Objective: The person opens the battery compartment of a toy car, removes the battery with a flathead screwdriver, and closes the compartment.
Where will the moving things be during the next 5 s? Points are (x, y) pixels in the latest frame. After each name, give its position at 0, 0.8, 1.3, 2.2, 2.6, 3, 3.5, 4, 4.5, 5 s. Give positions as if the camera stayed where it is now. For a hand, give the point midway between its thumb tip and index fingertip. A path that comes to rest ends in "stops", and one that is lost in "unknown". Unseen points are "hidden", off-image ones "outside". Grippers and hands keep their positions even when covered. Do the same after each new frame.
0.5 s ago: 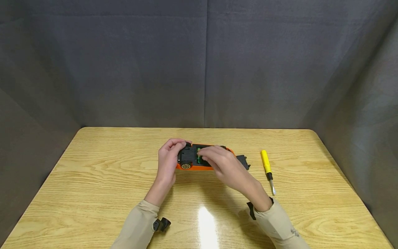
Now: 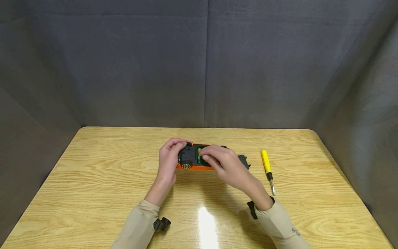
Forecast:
blue battery: hidden (210, 153) (217, 150) (227, 144) (231, 142) (234, 141) stops
right hand: (202, 156) (208, 148) (214, 142) (226, 137) (229, 135) (231, 134) stops

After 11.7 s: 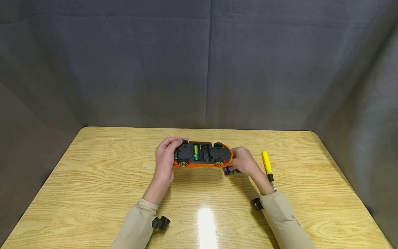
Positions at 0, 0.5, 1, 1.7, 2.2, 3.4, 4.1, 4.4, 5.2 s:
orange toy car: (202, 154) (202, 155) (201, 154) (200, 153) (202, 155) (205, 158) (206, 159) (206, 160) (208, 164)
green battery: (196, 153) (196, 153) (196, 153) (196, 153) (196, 153) (196, 153) (201, 157) (202, 158) (205, 161)
left hand: (184, 140) (185, 140) (184, 140) (183, 139) (185, 140) (188, 142) (190, 143) (191, 143) (194, 145)
right hand: (223, 159) (224, 160) (226, 160) (233, 144) (230, 143) (209, 152) (204, 155) stops

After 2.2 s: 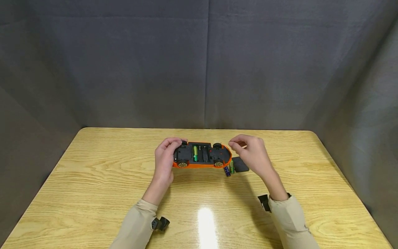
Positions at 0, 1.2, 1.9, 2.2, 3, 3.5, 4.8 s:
orange toy car: (201, 155) (204, 158) (205, 159) (206, 160) (208, 164) stops
green battery: (195, 153) (195, 153) (200, 157) (201, 158) (203, 161) (206, 165) (209, 158)
left hand: (184, 140) (187, 143) (189, 143) (190, 143) (193, 145) stops
right hand: (229, 143) (208, 152) (203, 155) (203, 155) (204, 157) (207, 156) (208, 151)

